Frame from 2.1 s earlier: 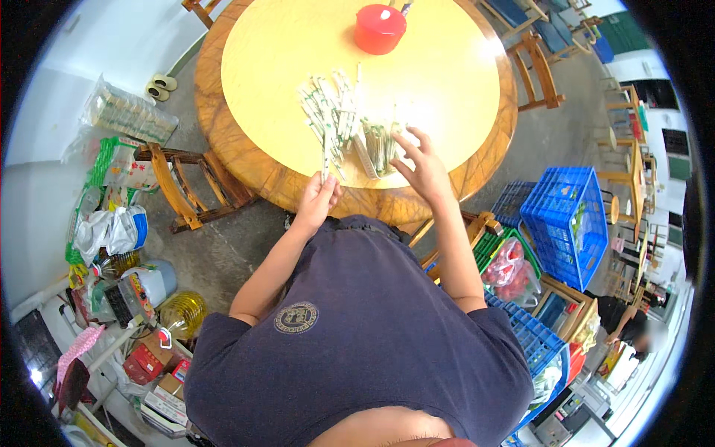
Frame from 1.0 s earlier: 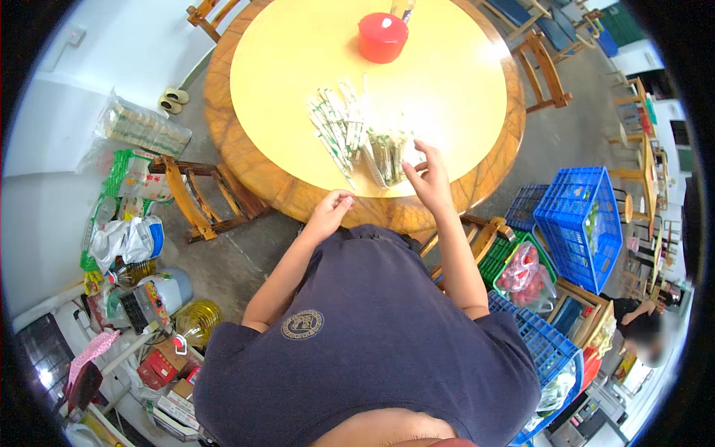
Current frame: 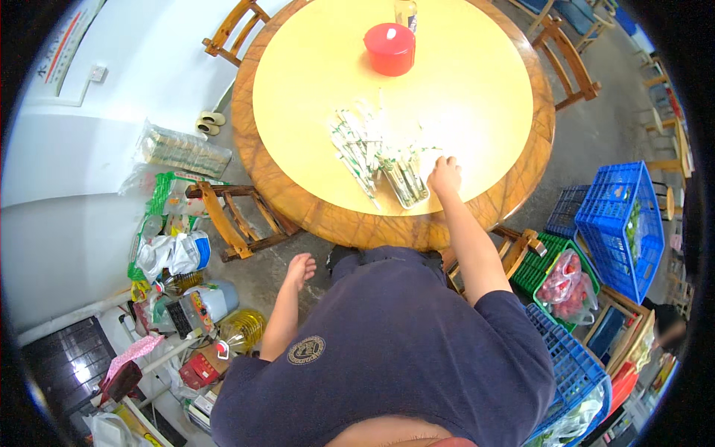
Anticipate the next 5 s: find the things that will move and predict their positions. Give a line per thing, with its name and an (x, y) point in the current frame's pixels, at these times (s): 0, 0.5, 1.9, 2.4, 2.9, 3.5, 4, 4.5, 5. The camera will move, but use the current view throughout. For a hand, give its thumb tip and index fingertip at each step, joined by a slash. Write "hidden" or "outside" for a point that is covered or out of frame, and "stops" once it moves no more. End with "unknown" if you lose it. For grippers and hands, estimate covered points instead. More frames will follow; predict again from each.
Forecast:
bunch of wrapped chopsticks: hidden hidden hidden (347, 132) (351, 138) (312, 202) (363, 205) (364, 220) (376, 218)
few wrapped chopsticks: (442, 160) (472, 168) (427, 161) (423, 158) (423, 158) (467, 165) (379, 187) hidden hidden
left hand: (310, 252)/(312, 253) (324, 266)/(327, 268) (387, 152)/(393, 141) (361, 139)/(353, 139) (365, 139)/(355, 137) (326, 194)/(328, 195) (364, 192)/(381, 190) (369, 217)/(374, 215) (381, 213)/(385, 204)
right hand: (433, 173)/(441, 161) (469, 181)/(482, 170) (435, 178)/(444, 176) (434, 177)/(443, 173) (431, 176)/(441, 172) (459, 182)/(462, 184) (376, 215)/(376, 212) (364, 243)/(365, 238) (380, 227)/(391, 211)

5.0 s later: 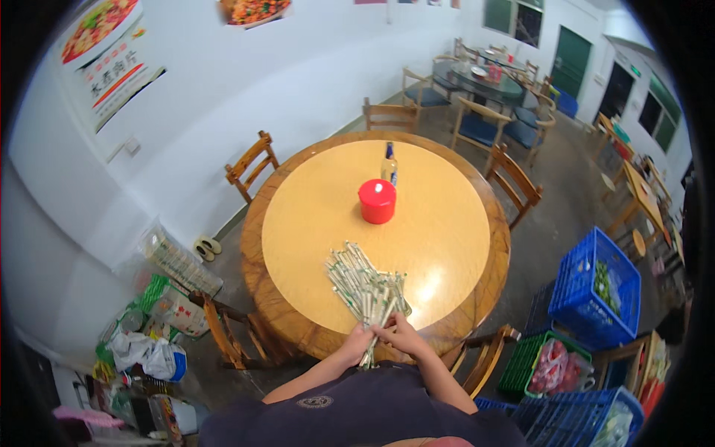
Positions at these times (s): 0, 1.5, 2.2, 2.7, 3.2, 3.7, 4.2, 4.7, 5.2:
bunch of wrapped chopsticks: (372, 327) (342, 326) (351, 324) (351, 326) (366, 327) (360, 329) (386, 327) (361, 327) (378, 329)
wrapped chopstick pair: hidden hidden hidden hidden (405, 317) (409, 298) hidden hidden hidden
left hand: (376, 324)/(378, 318) (352, 326)/(352, 325) (359, 323)/(360, 322) (359, 328)/(361, 326) (374, 326)/(380, 325) (366, 327)/(371, 325) (392, 333)/(396, 333) (368, 330)/(375, 333) (383, 330)/(390, 331)
right hand: (376, 331)/(384, 321) (406, 309)/(412, 293) (427, 297)/(446, 275) (404, 309)/(411, 290) (415, 307)/(420, 292) (409, 302)/(414, 284) (409, 313)/(413, 298) (414, 292)/(414, 278) (398, 314)/(402, 297)

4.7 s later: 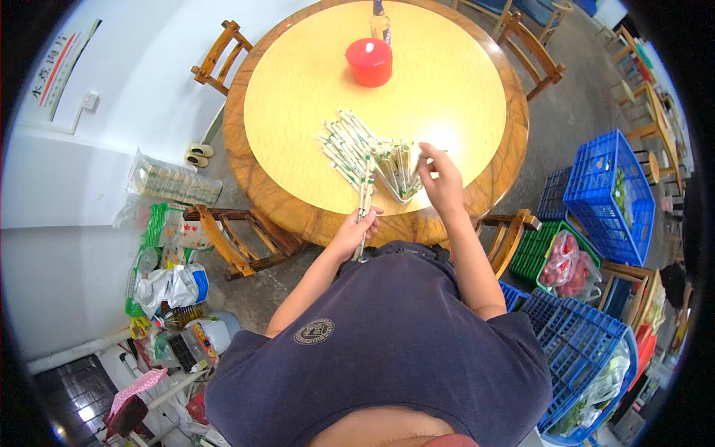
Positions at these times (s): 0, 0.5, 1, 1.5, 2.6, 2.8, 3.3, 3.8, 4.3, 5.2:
bunch of wrapped chopsticks: (364, 209) (384, 211) (371, 204) (370, 201) (371, 214) (370, 212) (399, 213) (355, 218) (400, 207) hidden
wrapped chopstick pair: hidden hidden (421, 187) (418, 173) hidden hidden hidden hidden hidden hidden
left hand: (373, 213)/(382, 214) (391, 211)/(399, 212) (379, 209)/(387, 212) (377, 210)/(384, 214) (375, 224)/(377, 226) (377, 222)/(379, 223) (406, 214)/(411, 214) (364, 216)/(373, 222) (404, 216)/(409, 216) (352, 196)/(351, 197)
right hand: (425, 166)/(424, 148) (407, 193)/(410, 172) (453, 171)/(455, 160) (424, 171)/(424, 153) (421, 165)/(420, 156) (421, 165)/(421, 149) (431, 188)/(435, 169) (417, 173)/(412, 159) (406, 207)/(404, 186) (422, 176)/(421, 155)

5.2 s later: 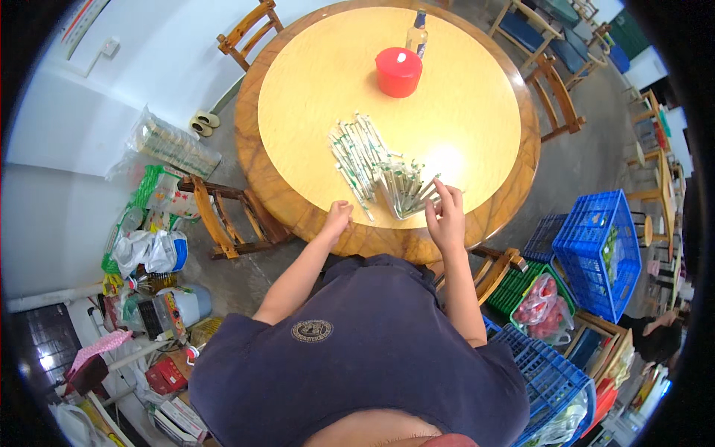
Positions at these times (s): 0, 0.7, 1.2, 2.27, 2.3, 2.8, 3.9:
bunch of wrapped chopsticks: hidden (349, 161) (331, 188) (335, 206) (331, 205) (309, 201) (298, 198)
wrapped chopstick pair: hidden hidden hidden (363, 241) (357, 240) (342, 244) (408, 194)
left hand: (351, 203)/(350, 203) (362, 170)/(343, 163) (332, 178)/(330, 177) (343, 219)/(345, 202) (339, 216)/(341, 201) (313, 210)/(316, 202) (302, 199)/(306, 195)
right hand: (427, 202)/(431, 181) (452, 232)/(452, 228) (459, 217)/(457, 213) (362, 193)/(364, 180) (363, 192)/(367, 177) (364, 213)/(370, 200) (409, 204)/(423, 188)

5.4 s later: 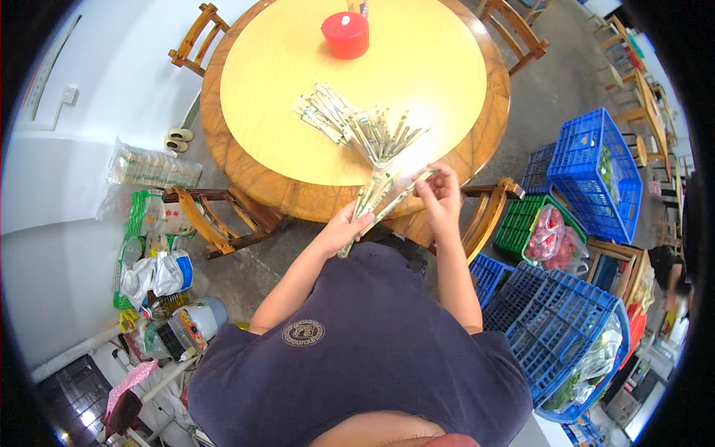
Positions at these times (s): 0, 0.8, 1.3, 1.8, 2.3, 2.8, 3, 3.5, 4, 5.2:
bunch of wrapped chopsticks: (364, 208) (296, 180) (291, 177) (290, 180) (296, 168) (301, 164) (300, 167) (353, 164) (333, 164) (362, 159)
wrapped chopstick pair: (400, 198) (369, 134) hidden hidden hidden hidden hidden hidden hidden hidden
left hand: (373, 216)/(374, 209) (300, 167)/(301, 170) (292, 165)/(295, 168) (292, 170)/(294, 173) (300, 163)/(301, 165) (304, 161)/(305, 163) (304, 162)/(306, 163) (355, 176)/(360, 168) (342, 172)/(341, 172) (369, 171)/(372, 160)
right hand: (419, 182)/(428, 164) (373, 136)/(373, 128) (373, 133)/(374, 127) (365, 122)/(367, 102) (175, 24)/(205, 104) (262, 85)/(288, 124) (338, 104)/(334, 107) (370, 151)/(372, 132) (412, 125)/(440, 95) (378, 140)/(383, 120)

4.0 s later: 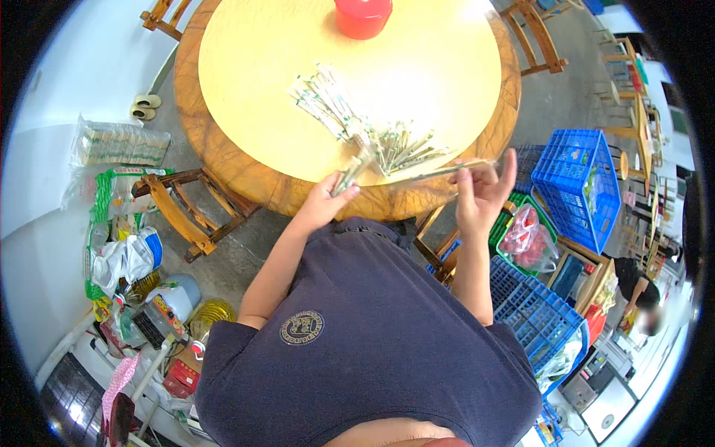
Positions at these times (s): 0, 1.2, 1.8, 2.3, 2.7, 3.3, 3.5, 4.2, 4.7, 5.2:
bunch of wrapped chopsticks: (347, 179) (384, 182) (322, 177) (331, 178) (383, 177) (342, 160) (344, 160) (375, 180) (369, 182) (328, 166)
wrapped chopstick pair: hidden hidden hidden hidden hidden (429, 154) (400, 155) hidden hidden hidden
wrapped chopstick pair: hidden hidden hidden hidden hidden hidden hidden hidden (426, 170) (394, 156)
left hand: (358, 192)/(355, 188) (393, 199)/(393, 182) (336, 168)/(335, 174) (338, 175)/(345, 177) (384, 193)/(389, 186) (349, 172)/(354, 174) (351, 168)/(357, 171) (386, 188)/(395, 171) (377, 188)/(384, 186) (336, 168)/(343, 170)
right hand: (460, 173)/(498, 150) (412, 172)/(419, 148) (427, 155)/(428, 149) (406, 166)/(406, 148) (395, 184)/(398, 159) (452, 165)/(461, 156) (407, 159)/(408, 152) (391, 176)/(400, 141) (454, 166)/(463, 150) (400, 161)/(398, 149)

